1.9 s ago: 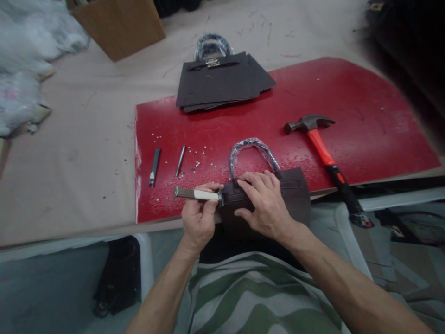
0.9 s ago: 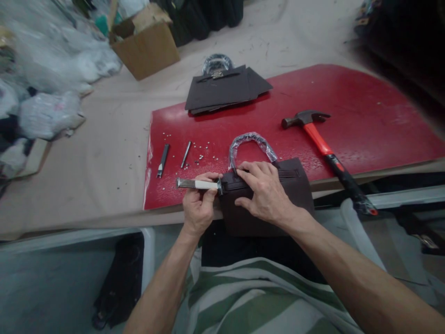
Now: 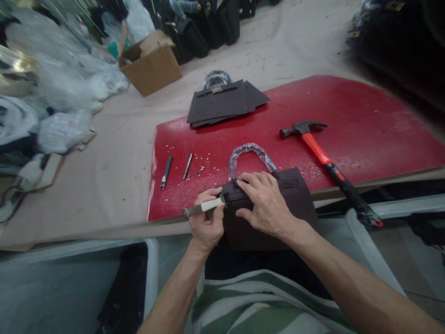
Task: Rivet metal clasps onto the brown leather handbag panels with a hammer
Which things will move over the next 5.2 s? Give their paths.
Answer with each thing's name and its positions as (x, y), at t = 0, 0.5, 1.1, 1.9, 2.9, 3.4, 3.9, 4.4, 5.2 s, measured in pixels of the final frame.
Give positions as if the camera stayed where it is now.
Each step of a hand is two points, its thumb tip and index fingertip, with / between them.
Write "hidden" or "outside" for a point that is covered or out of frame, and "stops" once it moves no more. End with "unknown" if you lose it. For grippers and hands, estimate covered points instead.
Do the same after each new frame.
claw hammer with orange and black handle: (326, 162) (326, 162) (326, 162) (326, 162) (306, 202) (323, 174) (329, 156) (337, 165) (337, 165)
brown leather handbag panel with wrapped handle: (269, 210) (269, 210) (269, 210) (269, 210) (269, 210) (269, 210) (269, 210) (256, 220) (247, 219)
pronged metal punch with white band: (204, 207) (204, 207) (211, 199) (219, 193) (226, 187) (227, 185) (222, 194) (196, 185) (231, 165)
left hand: (222, 203)/(217, 199) (221, 203)/(220, 199) (226, 199)/(227, 194) (226, 199)/(230, 194) (229, 199)/(233, 195) (228, 198)/(233, 194) (227, 198)/(232, 192) (212, 189)/(213, 185) (244, 171)/(246, 166)
right hand: (238, 209)/(236, 185) (237, 209)/(235, 184) (238, 209)/(235, 184) (257, 192)/(254, 173) (332, 217)/(352, 233) (314, 194)/(334, 208) (317, 175)/(313, 165) (288, 191)/(292, 175) (273, 201)/(269, 179)

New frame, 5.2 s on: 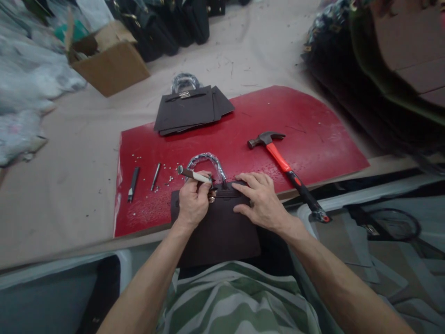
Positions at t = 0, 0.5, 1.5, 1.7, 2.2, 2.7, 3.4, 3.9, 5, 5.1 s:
claw hammer with orange and black handle: (286, 169) (286, 169) (286, 169) (286, 169) (286, 169) (286, 169) (286, 169) (286, 169) (290, 176) (325, 161)
pronged metal punch with white band: (195, 175) (193, 184) (222, 202) (224, 204) (226, 206) (226, 205) (228, 192) (230, 200) (231, 199) (233, 198)
left hand: (207, 181)/(210, 175) (211, 188)/(213, 185) (227, 200)/(229, 194) (229, 201)/(231, 196) (229, 200)/(233, 199) (228, 201)/(233, 197) (233, 196)/(235, 192) (232, 197)/(235, 193) (233, 196)/(239, 193) (234, 197)/(240, 194)
right hand: (235, 206)/(231, 186) (233, 207)/(232, 183) (233, 207)/(232, 183) (234, 207)/(233, 183) (236, 204)/(234, 182) (236, 205)/(235, 183) (235, 204)/(234, 184) (245, 204)/(241, 182) (279, 166)/(284, 175) (314, 163)/(314, 183)

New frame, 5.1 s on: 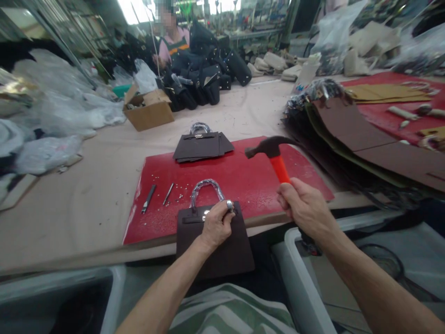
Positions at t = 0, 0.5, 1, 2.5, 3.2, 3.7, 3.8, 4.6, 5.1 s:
claw hammer with orange and black handle: (286, 186) (319, 202) hidden (266, 195) stops
pronged metal punch with white band: (230, 206) (231, 207) (231, 205) (109, 204) (106, 212) stops
left hand: (230, 213)/(235, 210) (230, 212)/(235, 209) (230, 212)/(236, 208) (124, 209)/(124, 211) (186, 212)/(184, 217) (189, 212)/(189, 215) (189, 212)/(189, 214) (149, 198)/(145, 201) (151, 197)/(148, 202)
right hand: (278, 185)/(281, 199) (295, 207)/(302, 220) unknown

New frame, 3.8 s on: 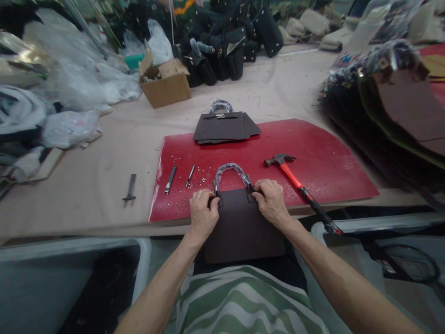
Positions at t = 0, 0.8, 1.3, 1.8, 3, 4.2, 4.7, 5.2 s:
claw hammer with orange and black handle: (300, 186) (300, 186) (300, 186) (300, 186) (300, 186) (299, 189) (319, 203) (298, 189)
flat dark metal punch: (170, 180) (170, 180) (168, 177) (208, 197) (219, 206) (232, 201) stops
left hand: (214, 198)/(214, 199) (171, 179)/(167, 182) (175, 179)/(171, 183) (214, 200)/(210, 193) (224, 208)/(224, 203) (232, 206)/(236, 202) stops
right hand: (255, 192)/(254, 191) (241, 198)/(243, 187) (230, 214)/(232, 190) (231, 212)/(231, 195) (232, 213)/(231, 195) (292, 185)/(295, 191) (311, 216)/(318, 231) (293, 187)/(298, 200)

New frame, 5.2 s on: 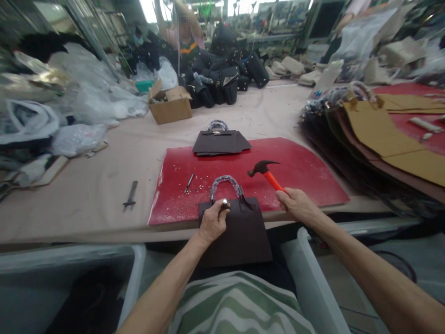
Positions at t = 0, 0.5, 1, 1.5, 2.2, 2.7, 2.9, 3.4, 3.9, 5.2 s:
claw hammer with orange and black handle: (282, 193) (278, 192) (278, 192) (278, 192) (278, 192) (278, 192) (278, 193) (285, 187) (322, 200) (277, 190)
flat dark metal punch: (225, 203) (223, 205) (220, 209) (222, 208) (225, 206) (229, 206) (230, 206) (231, 204) (231, 203) (167, 179)
left hand: (226, 208)/(228, 204) (224, 208)/(228, 205) (222, 210)/(226, 206) (225, 209)/(229, 206) (227, 208)/(230, 205) (229, 208)/(233, 205) (230, 208)/(234, 205) (231, 207)/(234, 204) (231, 208)/(234, 204) (169, 183)/(168, 184)
right hand: (277, 190)/(282, 202) (235, 214)/(234, 198) (234, 219)/(232, 199) (234, 219)/(232, 199) (234, 219)/(232, 198) (247, 205)/(245, 191) (276, 195)/(279, 192) (279, 182)/(281, 193) (294, 203)/(296, 215) (234, 219)/(234, 197)

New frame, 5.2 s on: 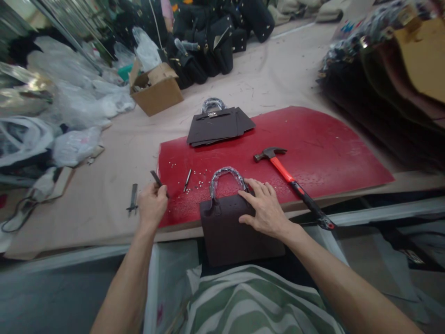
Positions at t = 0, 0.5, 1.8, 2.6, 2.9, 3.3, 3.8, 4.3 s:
claw hammer with orange and black handle: (291, 181) (291, 181) (291, 181) (291, 181) (287, 180) (289, 191) (357, 184) (292, 189)
flat dark metal punch: (159, 182) (141, 186) (142, 195) stops
thin round steel punch: (187, 180) (187, 180) (219, 197) (225, 201) (228, 203) stops
left hand: (162, 185)/(162, 186) (140, 189)/(143, 193) (223, 198)/(222, 197) (226, 203)/(230, 202) (229, 205)/(234, 203) stops
right hand: (239, 216)/(237, 192) (239, 208)/(239, 190) (238, 217)/(237, 192) (246, 199)/(248, 180) (287, 184)/(290, 182) (279, 179)/(282, 189) (292, 220)/(301, 234) (288, 187)/(289, 197)

